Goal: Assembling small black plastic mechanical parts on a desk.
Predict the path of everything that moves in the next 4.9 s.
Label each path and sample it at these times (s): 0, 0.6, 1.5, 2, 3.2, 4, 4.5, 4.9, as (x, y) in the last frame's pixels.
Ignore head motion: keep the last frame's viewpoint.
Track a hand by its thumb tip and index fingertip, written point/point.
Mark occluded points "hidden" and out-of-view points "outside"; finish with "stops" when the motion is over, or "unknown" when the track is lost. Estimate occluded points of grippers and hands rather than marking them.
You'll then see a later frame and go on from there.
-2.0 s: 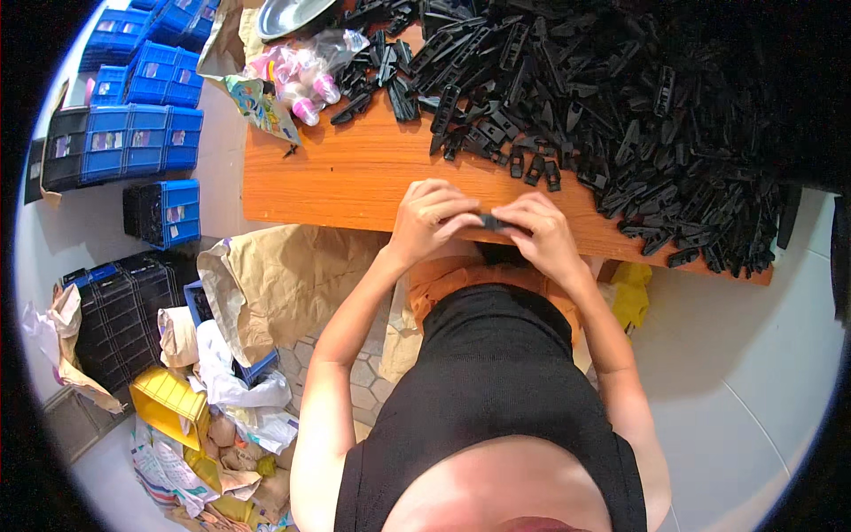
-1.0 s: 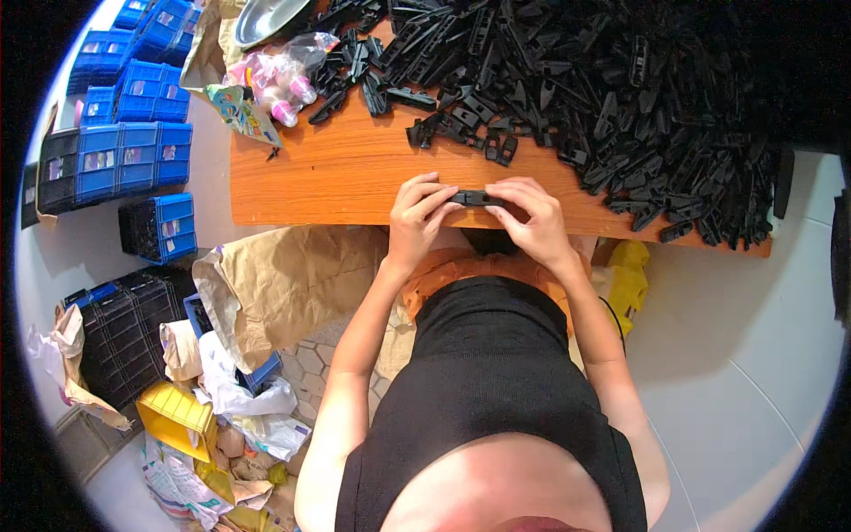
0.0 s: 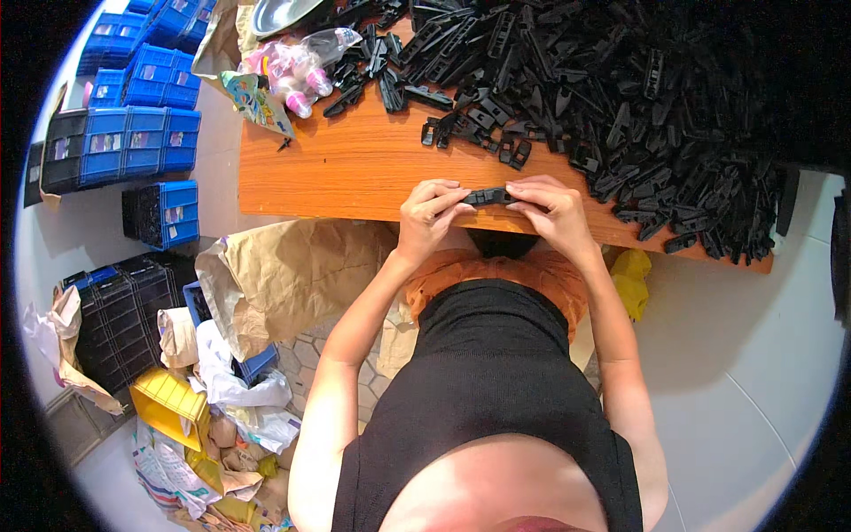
long black plastic clip body: hidden hidden hidden hidden (480, 199) (490, 202) (489, 206) (503, 242)
left hand: (464, 206)/(466, 190) (470, 208)/(471, 194) (444, 106)/(425, 88) (396, 39)/(364, 27) (463, 207)/(472, 188) (467, 210)/(470, 191) (474, 212)/(472, 192) (438, 186)/(430, 157)
right hand: (516, 206)/(510, 187) (505, 211)/(499, 192) (503, 188)/(506, 159) (498, 188)/(501, 159) (499, 208)/(492, 194) (538, 208)/(538, 186) (508, 218)/(506, 200) (503, 200)/(504, 174)

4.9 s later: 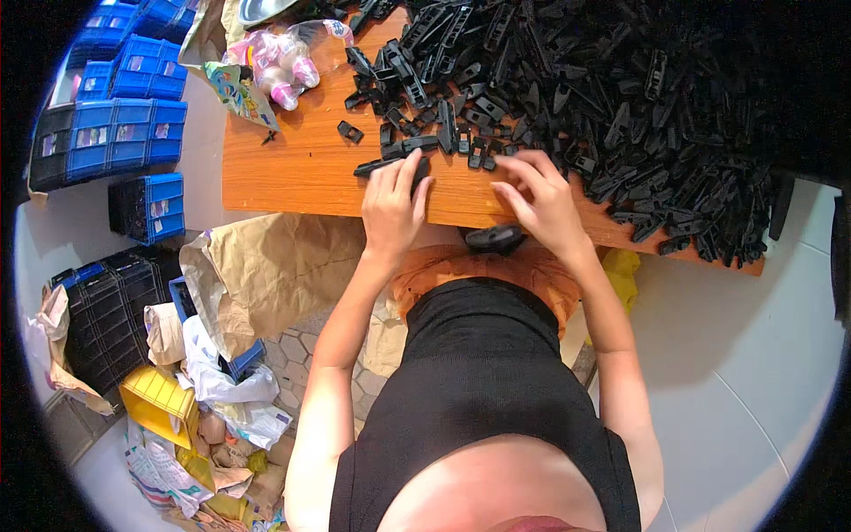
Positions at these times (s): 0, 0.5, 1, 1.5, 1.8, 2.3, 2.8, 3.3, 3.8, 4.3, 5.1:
long black plastic clip body: (420, 170) (454, 190) (476, 196) (477, 201) (492, 249) hidden hidden hidden hidden hidden hidden
long black plastic clip body: (445, 126) (445, 126) (445, 126) (445, 126) (445, 126) (433, 163) (450, 182) (463, 188) (466, 197) hidden hidden
long black plastic clip body: (420, 142) (420, 142) (420, 142) (420, 142) (420, 142) (420, 142) (420, 142) (420, 142) (420, 142) (429, 149) (464, 182)
small black plastic clip cap: (476, 152) (476, 152) (476, 152) (476, 152) (476, 152) (472, 153) (477, 171) (482, 187) hidden hidden hidden
small black plastic clip cap: (463, 141) (463, 141) (463, 141) (463, 141) (463, 141) (463, 141) (463, 141) (463, 141) (463, 141) (447, 146) (539, 183)
left hand: (428, 182)/(420, 151) (447, 196)/(432, 176) (456, 202)/(447, 186) (461, 204)/(451, 193) (445, 153)/(431, 135) (423, 187)/(422, 182) (440, 194)/(433, 167) (436, 193)/(432, 175) (453, 203)/(448, 184) (426, 159)/(430, 133) (439, 178)/(437, 158)
right hand: (495, 197)/(495, 170) (514, 188)/(515, 165) (502, 206)/(507, 188) (496, 214)/(495, 198) (508, 243)/(504, 227) (488, 168)/(477, 150) (480, 181)/(484, 163) (495, 198)/(487, 178) (488, 210)/(475, 193) (453, 158)/(455, 139) (533, 192)/(537, 174)

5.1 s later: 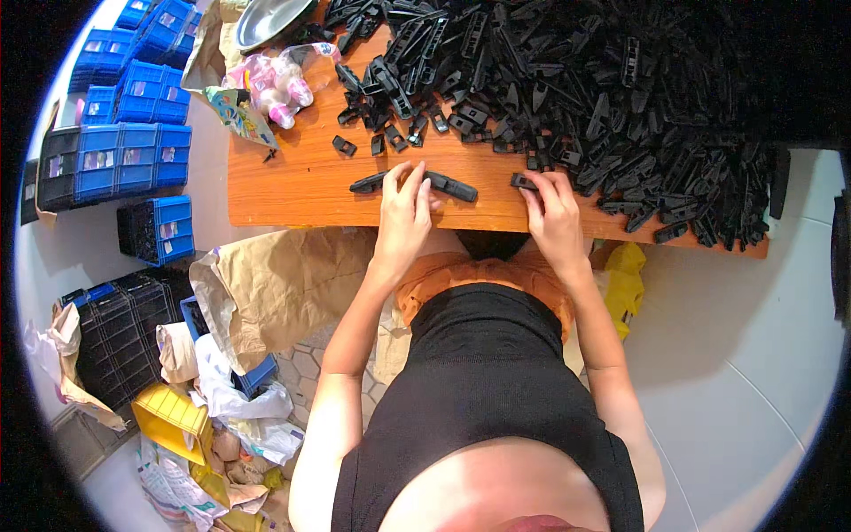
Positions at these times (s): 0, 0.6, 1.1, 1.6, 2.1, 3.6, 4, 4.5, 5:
long black plastic clip body: (452, 188) (456, 191) (472, 240) hidden hidden hidden hidden hidden hidden
long black plastic clip body: (370, 182) (370, 182) (382, 186) (394, 190) (444, 195) hidden hidden hidden hidden
small black plastic clip cap: (523, 181) (474, 190) (479, 235) hidden hidden hidden hidden hidden hidden
small black plastic clip cap: hidden (437, 122) (437, 122) (428, 124) (480, 159) hidden hidden hidden hidden
left hand: (429, 186)/(428, 167) (444, 200)/(443, 168) (412, 200)/(397, 170) (394, 212)/(387, 195) (431, 200)/(433, 183) (416, 192)/(410, 167) (298, 168)/(287, 156) (327, 103)/(320, 84) (321, 33)/(289, 48)
right hand: (523, 193)/(525, 175) (482, 206)/(484, 187) (496, 242)/(489, 224) (436, 139)/(428, 133) (476, 170)/(471, 150) (511, 248)/(497, 225) (370, 168)/(360, 141) (365, 160)/(356, 130) (419, 175)/(410, 155)

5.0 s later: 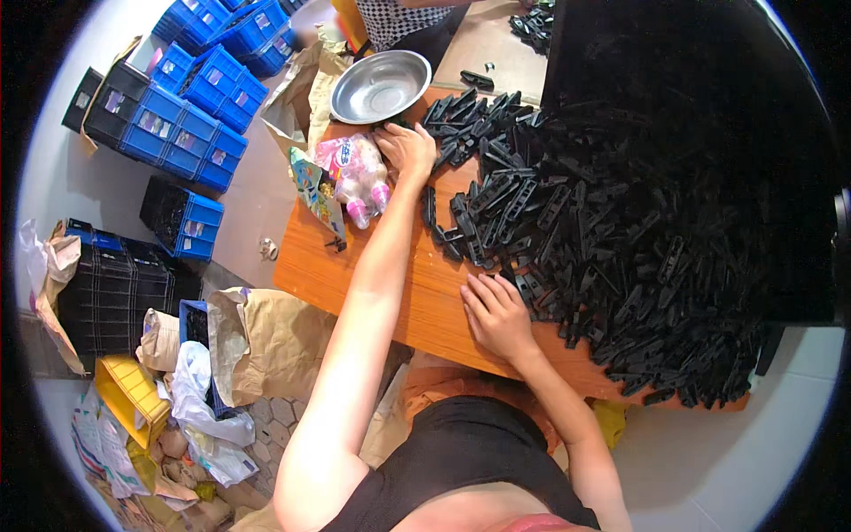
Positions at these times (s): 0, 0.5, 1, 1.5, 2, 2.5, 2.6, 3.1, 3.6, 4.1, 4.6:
bunch of small black plastic caps: hidden hidden hidden hidden hidden hidden hidden (448, 242) (502, 287) (508, 297) (503, 295)
left hand: (418, 126)/(384, 127) (415, 146)/(384, 137) (402, 143)/(390, 141) (439, 150)/(415, 135) (433, 191)/(411, 177) (428, 200)/(400, 180) (428, 197)/(402, 178) (431, 197)/(419, 184) (483, 268)/(478, 251) (478, 268)/(474, 253) (520, 103)/(510, 89)

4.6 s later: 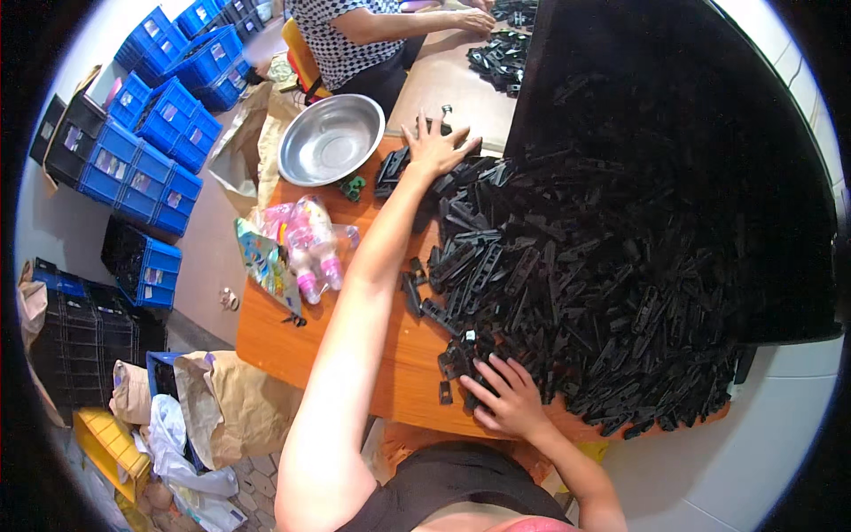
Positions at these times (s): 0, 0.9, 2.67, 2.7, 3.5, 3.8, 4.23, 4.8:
bunch of long black plastic clip bodies: (428, 176) (403, 254) (400, 266) (400, 269) (413, 320) stops
left hand: (477, 146)/(466, 129) (431, 201)/(416, 180) (485, 253)/(466, 219) (480, 249)/(464, 217) (502, 383)/(511, 371) (488, 368)/(497, 357) (476, 395)/(471, 364) (484, 413)/(476, 392)
right hand: (476, 407)/(463, 379) (478, 397)/(462, 372) (462, 376)/(463, 349) (462, 375)/(462, 348) (535, 407)/(555, 399) (534, 399)/(554, 387) (534, 411)/(545, 404) (519, 421)/(527, 409)

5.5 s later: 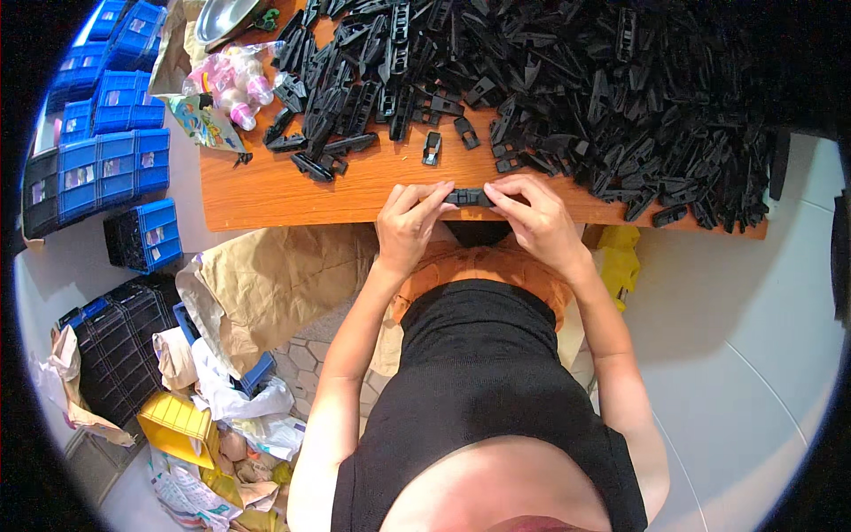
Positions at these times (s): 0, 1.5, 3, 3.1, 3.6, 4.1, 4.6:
left hand: (445, 206)/(449, 180) (404, 199)/(403, 177) (412, 198)/(411, 176) (416, 197)/(416, 176) (429, 202)/(428, 177) (370, 145)/(360, 110) (419, 186)/(411, 168)
right hand: (504, 209)/(487, 186) (465, 210)/(461, 186) (469, 192)/(463, 169) (467, 195)/(459, 174) (455, 197)/(443, 179) (468, 174)/(458, 152) (454, 151)/(447, 134)

